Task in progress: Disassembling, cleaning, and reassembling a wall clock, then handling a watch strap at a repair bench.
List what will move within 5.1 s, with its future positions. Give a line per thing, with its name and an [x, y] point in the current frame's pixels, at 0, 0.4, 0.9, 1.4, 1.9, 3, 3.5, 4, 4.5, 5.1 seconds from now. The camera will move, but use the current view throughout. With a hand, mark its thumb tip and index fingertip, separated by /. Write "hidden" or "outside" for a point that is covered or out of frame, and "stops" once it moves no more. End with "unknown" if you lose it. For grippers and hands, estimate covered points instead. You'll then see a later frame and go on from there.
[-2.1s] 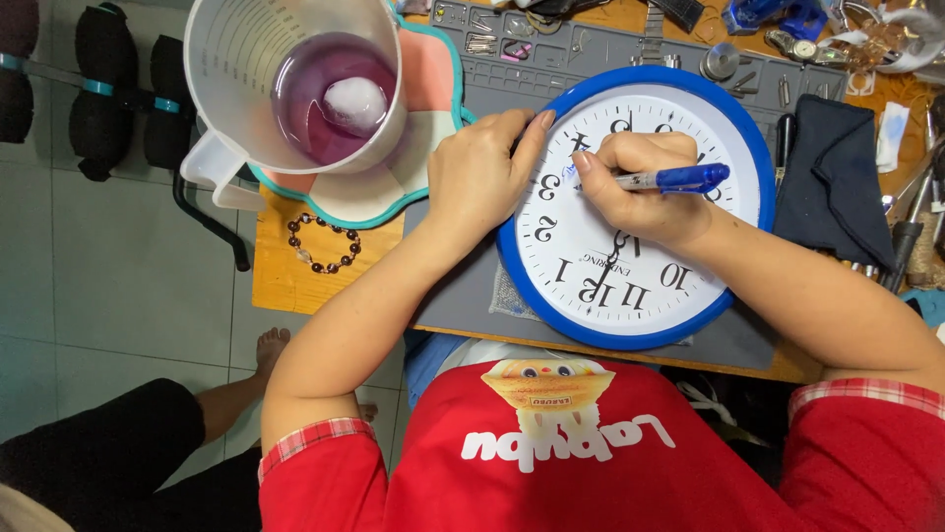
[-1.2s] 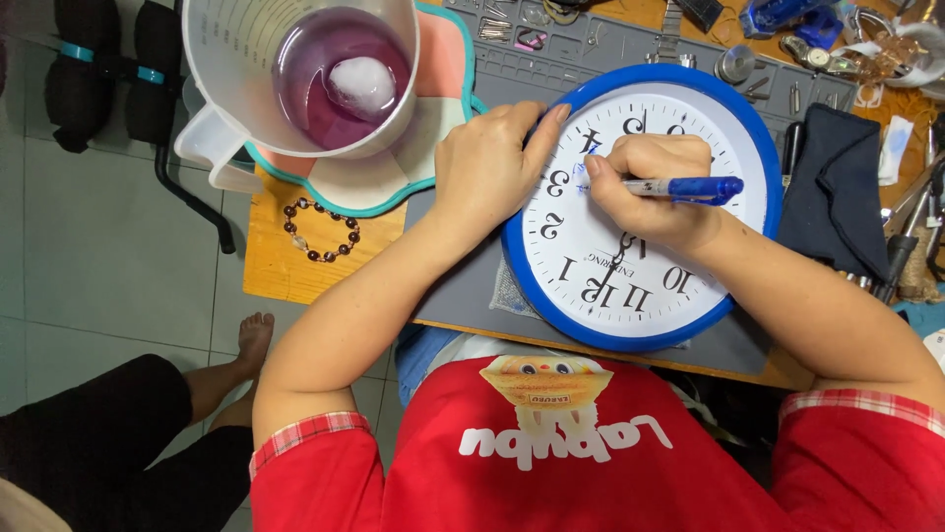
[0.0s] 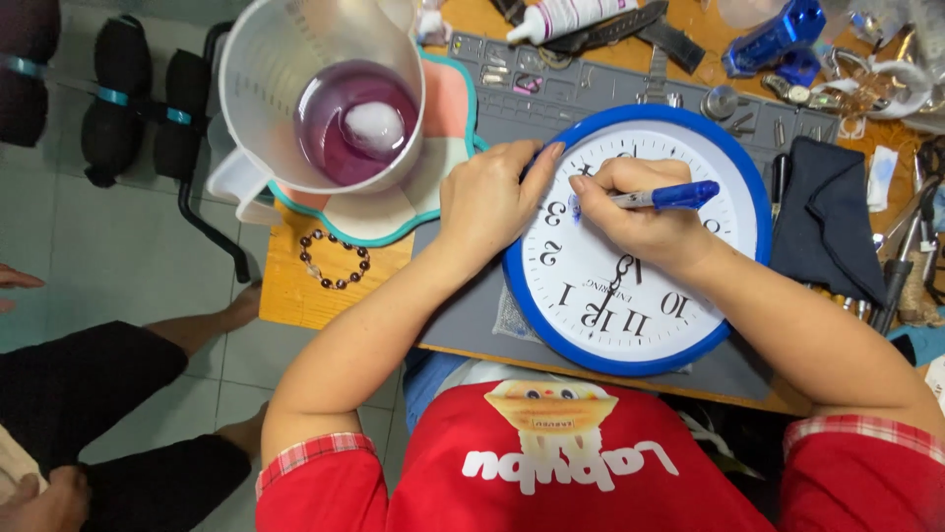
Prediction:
blue-rimmed wall clock: [636, 241] [640, 245] [639, 271] [638, 251] [632, 248] [634, 252] [638, 252] stops
blue and silver marker pen: [654, 198] [756, 148] [803, 152] [668, 192] [662, 206] [687, 182] [668, 186] [669, 177] [687, 173] [683, 175]
left hand: [558, 156]/[543, 152] [560, 169]/[539, 168] [569, 169]/[551, 165] [571, 150]/[551, 152] stops
right hand: [579, 170]/[605, 205] [686, 129]/[694, 160] [732, 122]/[724, 173] [599, 162]/[615, 201] [591, 166]/[614, 208] [603, 148]/[621, 192] [602, 152]/[618, 191] [606, 150]/[624, 192] [616, 139]/[630, 183] [613, 141]/[630, 183]

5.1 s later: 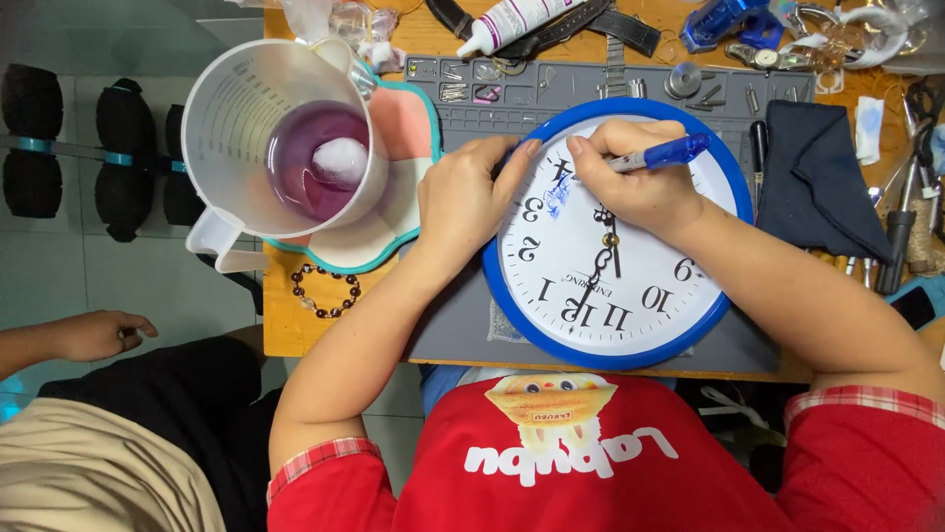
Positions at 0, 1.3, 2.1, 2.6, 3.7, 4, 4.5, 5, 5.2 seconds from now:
blue and silver marker pen: [647, 157] [638, 161] [649, 156] [646, 150] [650, 142] [650, 140] [652, 132] [658, 129] [666, 119]
right hand: [572, 134]/[597, 172] [567, 139]/[594, 178] [577, 132]/[599, 166] [573, 123]/[602, 166] [579, 118]/[604, 156] [585, 113]/[609, 154] [587, 118]/[605, 148] [586, 114]/[603, 149] [584, 110]/[601, 148]

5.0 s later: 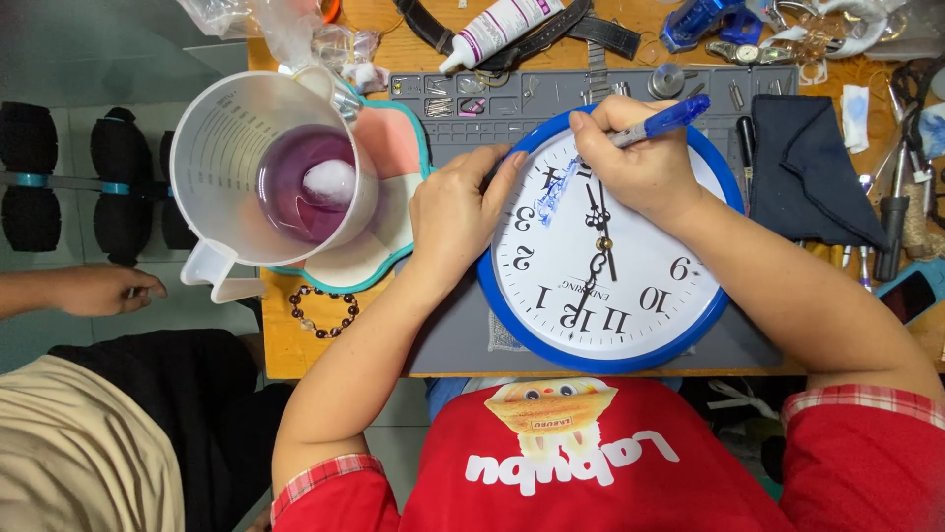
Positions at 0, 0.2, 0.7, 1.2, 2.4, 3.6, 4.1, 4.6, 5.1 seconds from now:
blue and silver marker pen: [645, 129] [652, 118] [652, 130] [653, 128] [708, 433] [721, 363] [844, 128] [827, 149] [827, 149]
left hand: [517, 158]/[512, 154] [518, 159]/[513, 153] [519, 160]/[511, 155] [522, 161]/[514, 159] [583, 366]/[586, 346] [650, 383]/[652, 361] unknown
right hand: [572, 117]/[591, 152] [570, 114]/[589, 150] [581, 125]/[598, 159] [595, 112]/[618, 147] [686, 442]/[678, 431] [773, 387]/[765, 365] [874, 159]/[862, 114] outside [734, 265]/[712, 259]

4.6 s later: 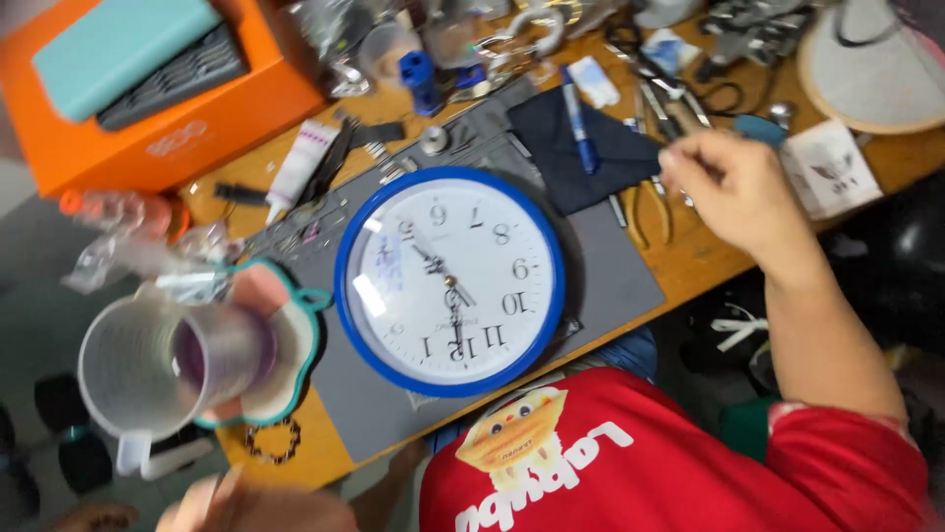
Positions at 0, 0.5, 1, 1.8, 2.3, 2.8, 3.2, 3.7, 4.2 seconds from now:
blue-rimmed wall clock: [449, 281] [447, 283] [440, 277] [353, 174] [236, 10] outside outside outside outside
right hand: [668, 158]/[661, 172] [542, 261]/[536, 261] [498, 237]/[476, 196] [471, 178]/[446, 127] [366, 69]/outside unknown

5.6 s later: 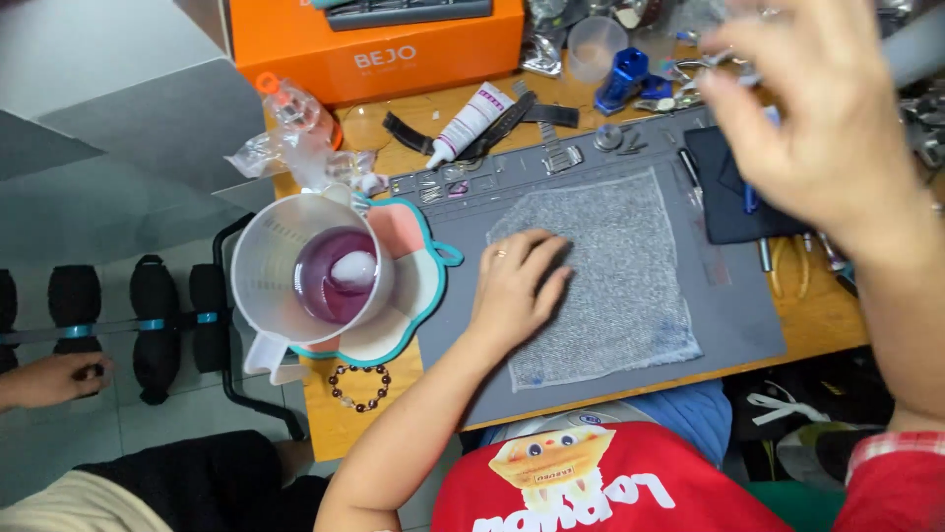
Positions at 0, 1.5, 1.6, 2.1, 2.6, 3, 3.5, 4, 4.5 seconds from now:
metal wristwatch with white wrapping: [732, 67] [732, 67] [732, 67] [732, 67] [732, 67] [732, 67] [745, 44] [759, 18] outside
left hand: [560, 267]/[562, 237] [467, 146]/[457, 134] [469, 142]/[463, 129] [543, 141]/[540, 132] [664, 313]/[676, 243] [660, 331]/[674, 257] [655, 331]/[667, 257] [640, 318]/[651, 258] [651, 311]/[659, 254]

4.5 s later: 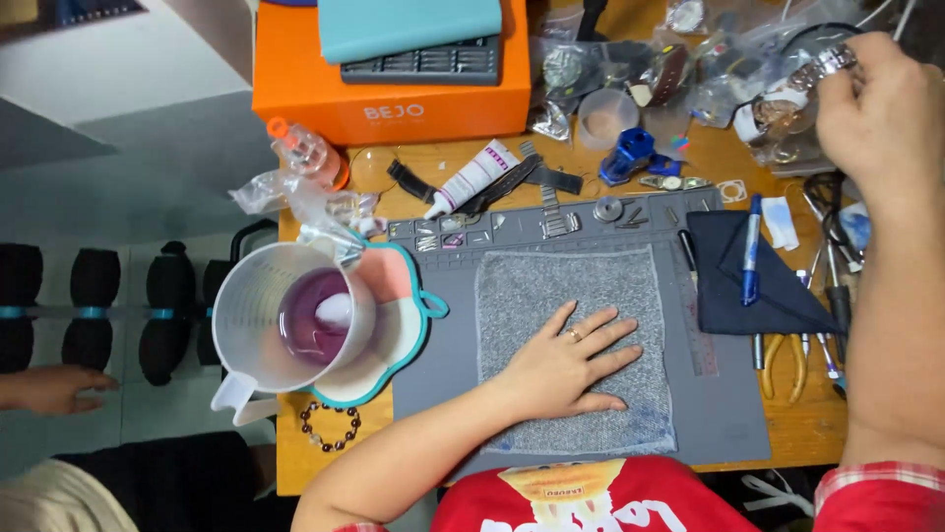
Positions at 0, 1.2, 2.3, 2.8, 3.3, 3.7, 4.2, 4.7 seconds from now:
metal wristwatch with white wrapping: [787, 100] [513, 342] [502, 324] [481, 313] [506, 322] [611, 339] [618, 336] [587, 317]
small clear round cover: hidden [508, 297] [447, 125] [311, 33] [316, 50] [323, 75] stops
left hand: [621, 409]/[638, 349] [538, 338]/[496, 303] [499, 312]/[497, 298] [477, 306]/[485, 287] [501, 323]/[512, 296] [613, 358]/[612, 319] [609, 348]/[615, 306] [578, 335]/[584, 304]
right hand: [840, 75]/[833, 65] [538, 335]/[562, 338] [440, 188]/[456, 163] [295, 62]/[322, 35] unknown

